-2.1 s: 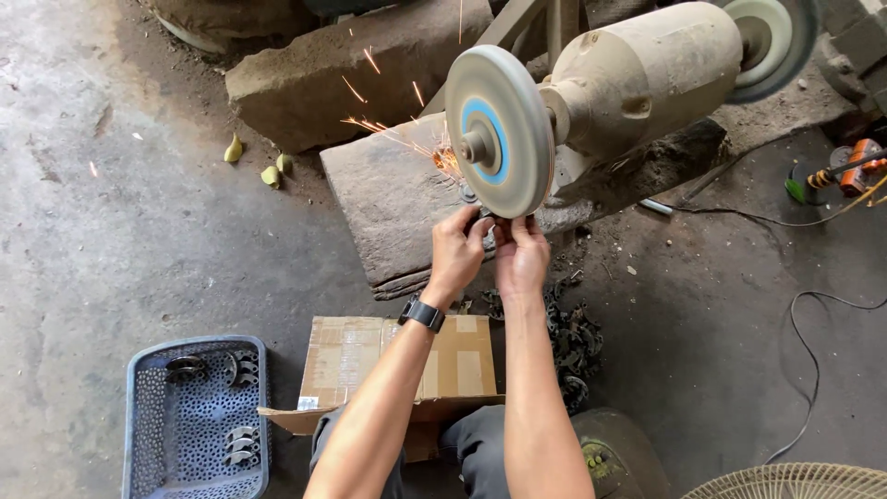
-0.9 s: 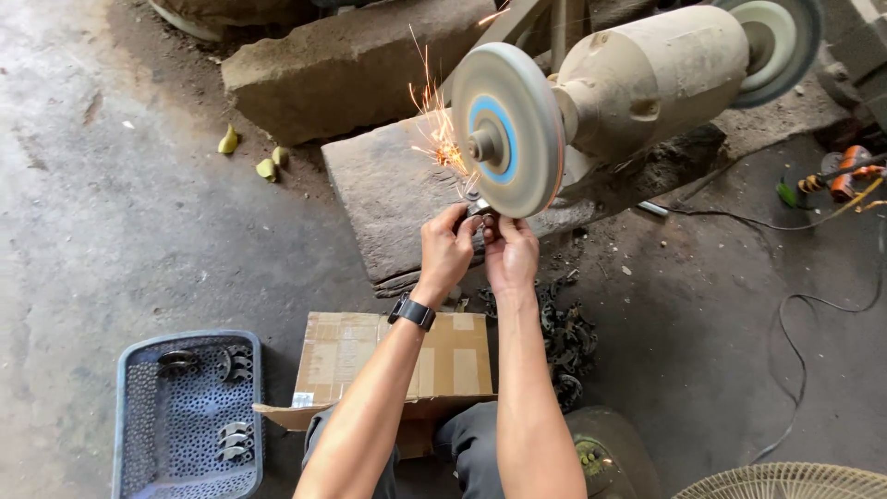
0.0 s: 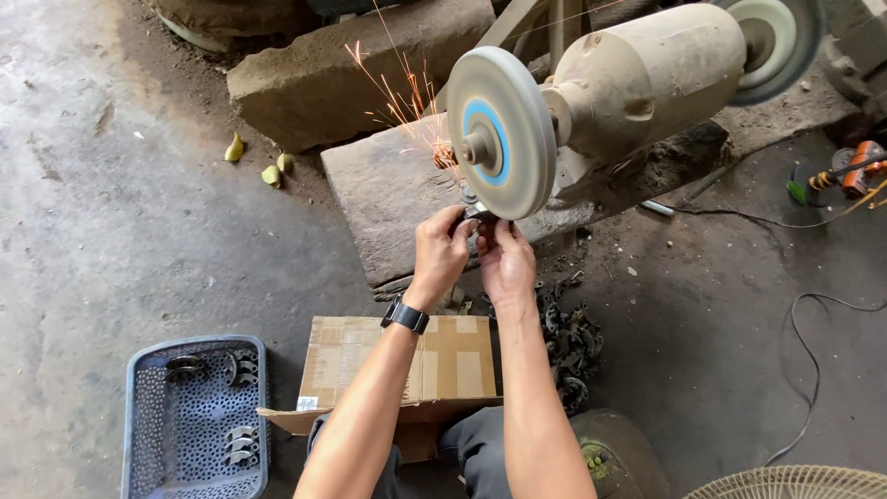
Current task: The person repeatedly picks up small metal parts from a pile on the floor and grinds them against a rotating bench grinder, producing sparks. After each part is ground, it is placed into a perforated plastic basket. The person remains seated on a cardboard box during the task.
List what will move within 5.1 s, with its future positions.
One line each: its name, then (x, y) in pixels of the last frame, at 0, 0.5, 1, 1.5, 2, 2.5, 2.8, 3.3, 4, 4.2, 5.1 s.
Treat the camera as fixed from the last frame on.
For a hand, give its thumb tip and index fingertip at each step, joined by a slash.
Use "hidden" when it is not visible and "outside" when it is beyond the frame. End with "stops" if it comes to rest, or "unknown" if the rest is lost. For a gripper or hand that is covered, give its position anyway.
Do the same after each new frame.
left hand: (470, 220)/(467, 208) (467, 221)/(464, 208) (456, 232)/(452, 219) (466, 231)/(462, 218) (468, 228)/(463, 217) (470, 227)/(467, 216) (467, 226)/(466, 216) (451, 233)/(449, 226) (451, 227)/(451, 215) stops
right hand: (504, 218)/(493, 210) (505, 216)/(497, 206) (490, 220)/(487, 209) (503, 216)/(497, 211) (500, 215)/(495, 208) (502, 212)/(495, 206) (502, 210)/(496, 204) (482, 215)/(475, 210) (482, 209)/(475, 205) (488, 211)/(481, 206) (492, 215)/(484, 210)

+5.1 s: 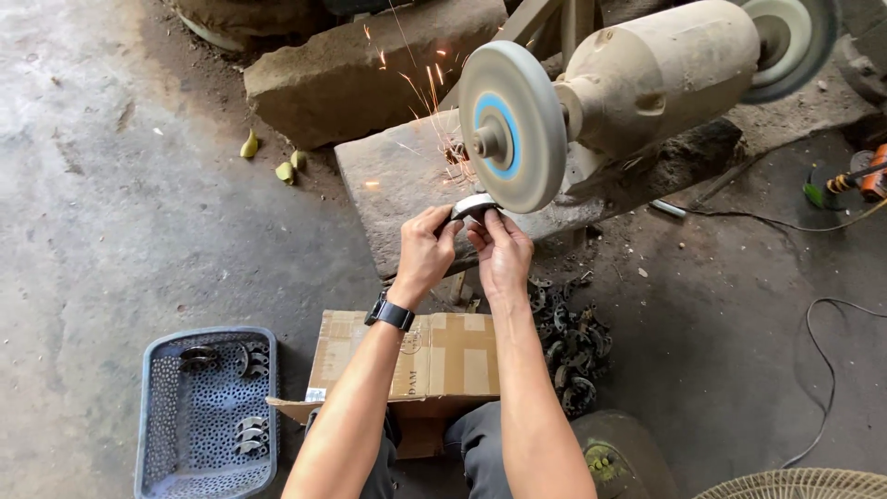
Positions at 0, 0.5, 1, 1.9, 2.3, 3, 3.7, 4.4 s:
curved metal part: (473, 205) (458, 210) (468, 206) (471, 197) (466, 208) (478, 210) (482, 223) (475, 223)
left hand: (457, 223)/(456, 208) (436, 225)/(436, 209) (454, 228)/(454, 214) (451, 219)/(449, 204) (452, 225)/(452, 214) (461, 227)/(463, 213) (472, 236)/(468, 239) (468, 235)/(469, 236)
right hand: (494, 212)/(486, 207) (476, 216)/(468, 210) (487, 213)/(480, 207) (490, 206)/(482, 201) (490, 211)/(484, 206) (500, 218)/(496, 211) (507, 215)/(501, 210) (498, 213)/(490, 212)

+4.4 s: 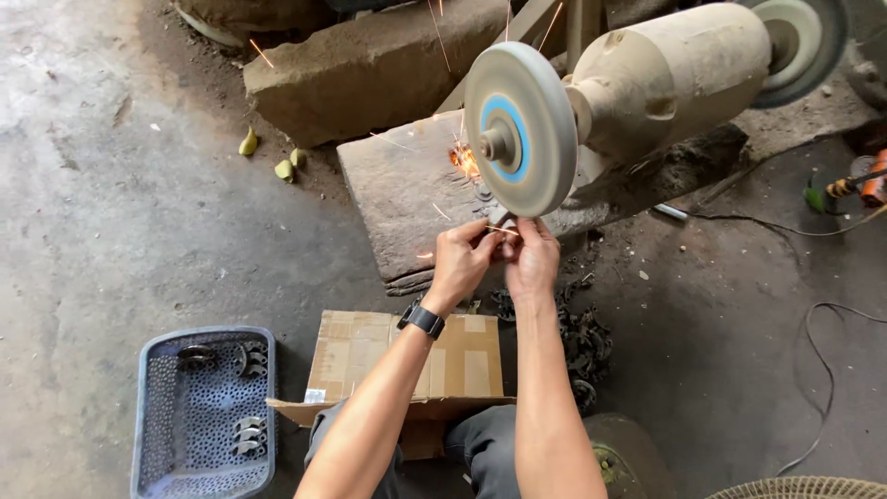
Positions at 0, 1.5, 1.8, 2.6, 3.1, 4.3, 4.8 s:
curved metal part: (500, 222) (505, 217) (513, 220) (505, 215) (507, 218) (501, 207) (500, 204)
left hand: (494, 233)/(494, 234) (501, 232)/(499, 230) (516, 229)/(511, 230) (500, 226)/(495, 219) (503, 226)/(500, 225) (488, 208)/(486, 199) (491, 210)/(490, 200)
right hand: (524, 213)/(516, 211) (532, 214)/(527, 206) (553, 209)/(546, 201) (535, 212)/(527, 206) (536, 209)/(532, 202) (521, 212)/(512, 210) (524, 213)/(514, 209)

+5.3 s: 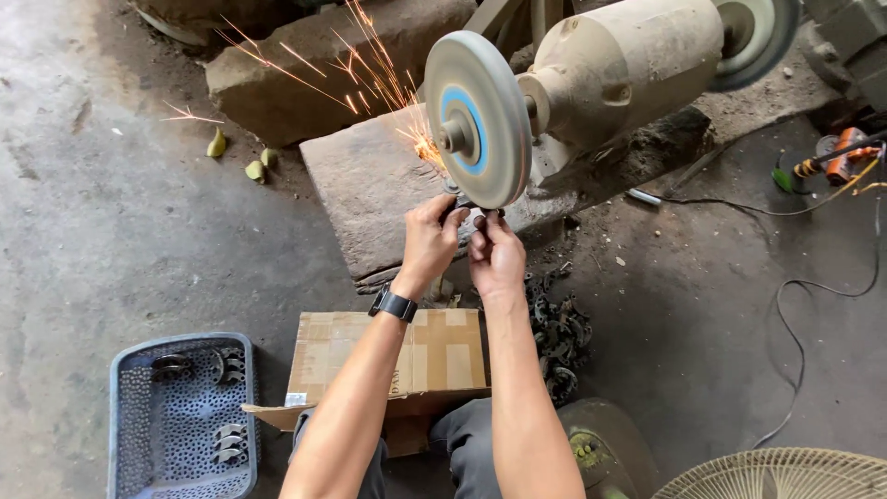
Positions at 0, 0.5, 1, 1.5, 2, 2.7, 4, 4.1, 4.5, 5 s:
curved metal part: (468, 204) (438, 208) (451, 199) (462, 201) (455, 199) (461, 202) (479, 216) (480, 216) (476, 209) (471, 205)
left hand: (457, 210)/(455, 201) (418, 221)/(415, 206) (438, 210)/(436, 198) (450, 208)/(449, 197) (440, 211)/(437, 197) (454, 214)/(454, 203) (478, 226)/(474, 234) (476, 226)/(474, 231) (475, 218)/(475, 218) (453, 221)/(450, 208)
right hand: (492, 213)/(486, 213) (454, 216)/(448, 209) (474, 203)/(464, 199) (487, 207)/(480, 207) (476, 204)/(469, 201) (487, 204)/(480, 195) (507, 206)/(503, 199) (503, 204)/(497, 200) (504, 197)/(498, 192) (490, 211)/(481, 205)

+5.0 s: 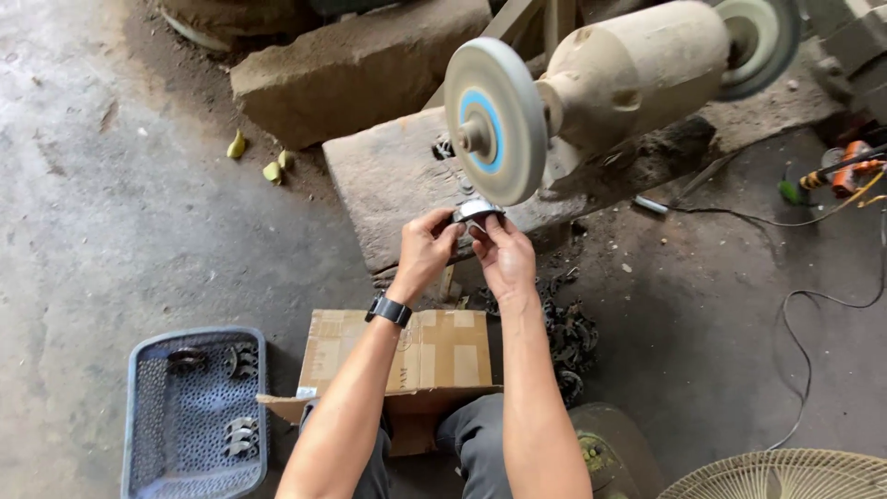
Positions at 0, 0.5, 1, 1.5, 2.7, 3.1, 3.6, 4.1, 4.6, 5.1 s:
curved metal part: (477, 211) (480, 208) (473, 202) (444, 206) (455, 206) (460, 202) (456, 204) (484, 217) (499, 213) (467, 211)
left hand: (459, 226)/(457, 213) (468, 211)/(466, 201) (459, 208)/(458, 198) (423, 216)/(423, 205) (434, 223)/(439, 214) (446, 219)/(448, 212) (441, 218)/(437, 205) (465, 228)/(462, 219) (481, 215)/(479, 219) (461, 228)/(463, 239)
right hand: (494, 217)/(486, 211) (501, 214)/(492, 208) (492, 213)/(483, 212) (462, 215)/(454, 210) (471, 211)/(465, 204) (479, 206)/(473, 199) (476, 208)/(469, 201) (501, 225)/(493, 218) (511, 220)/(502, 217) (486, 209)/(479, 205)

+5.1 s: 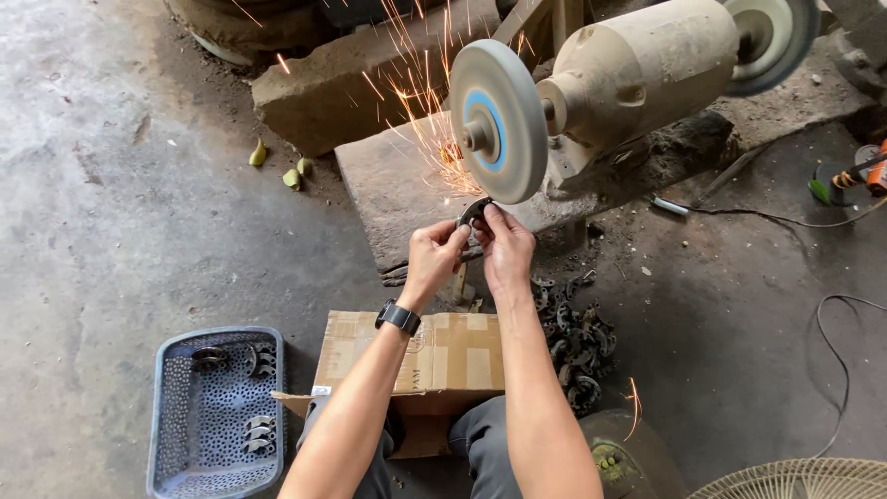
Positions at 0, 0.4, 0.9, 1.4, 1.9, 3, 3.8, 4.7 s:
curved metal part: (473, 211) (479, 210) (493, 209) (468, 207) (389, 312) (219, 421) (253, 411) hidden
left hand: (465, 227)/(469, 238) (456, 226)/(456, 209) (463, 220)/(472, 198) (445, 224)/(444, 208) (385, 362)/(384, 331) (241, 435)/(232, 425) (254, 423)/(255, 416) (539, 374)/(542, 341)
right hand: (492, 208)/(486, 205) (495, 215)/(488, 204) (510, 218)/(502, 212) (486, 212)/(481, 205) (404, 287)/(389, 289) (236, 407)/(232, 403) (220, 407)/(221, 393) (600, 299)/(587, 305)

